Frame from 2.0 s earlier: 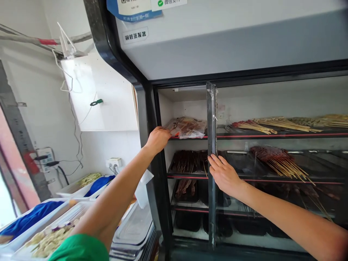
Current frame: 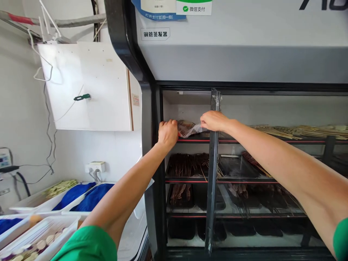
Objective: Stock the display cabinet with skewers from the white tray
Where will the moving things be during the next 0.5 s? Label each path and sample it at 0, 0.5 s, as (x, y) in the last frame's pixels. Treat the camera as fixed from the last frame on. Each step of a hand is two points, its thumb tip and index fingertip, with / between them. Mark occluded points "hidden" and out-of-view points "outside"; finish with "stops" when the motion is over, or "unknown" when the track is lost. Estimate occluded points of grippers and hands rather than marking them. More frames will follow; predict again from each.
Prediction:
left hand: (173, 131)/(176, 128) (200, 135)/(202, 136)
right hand: (202, 125)/(204, 126) (205, 134)/(199, 136)

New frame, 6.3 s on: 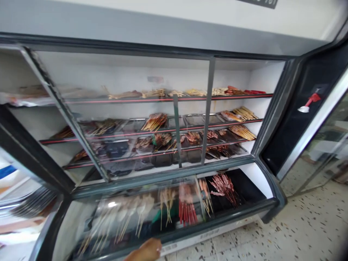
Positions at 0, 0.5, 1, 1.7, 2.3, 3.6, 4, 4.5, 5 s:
clear plastic bag of meat skewers: (30, 95) (30, 95) (30, 95) (25, 93) (27, 92) (25, 90) (25, 90) (19, 90) (25, 94)
scissors with pale green handles: hidden (102, 205) (56, 176) (45, 116) (46, 105) (28, 100) (29, 102) (28, 98) (29, 97)

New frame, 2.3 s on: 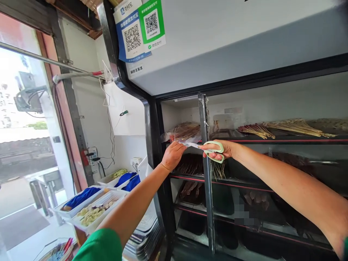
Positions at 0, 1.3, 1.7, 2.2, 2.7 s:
scissors with pale green handles: (206, 149) (189, 143) (191, 145) (186, 140) (192, 139)
left hand: (186, 148)/(188, 148) (172, 139)/(174, 140) (162, 130)/(162, 132) (173, 134)/(175, 136) (161, 143)/(158, 150)
right hand: (196, 145)/(204, 157) (183, 136)/(187, 151) (185, 137)/(188, 154) (179, 131)/(182, 146) (186, 128)/(189, 146)

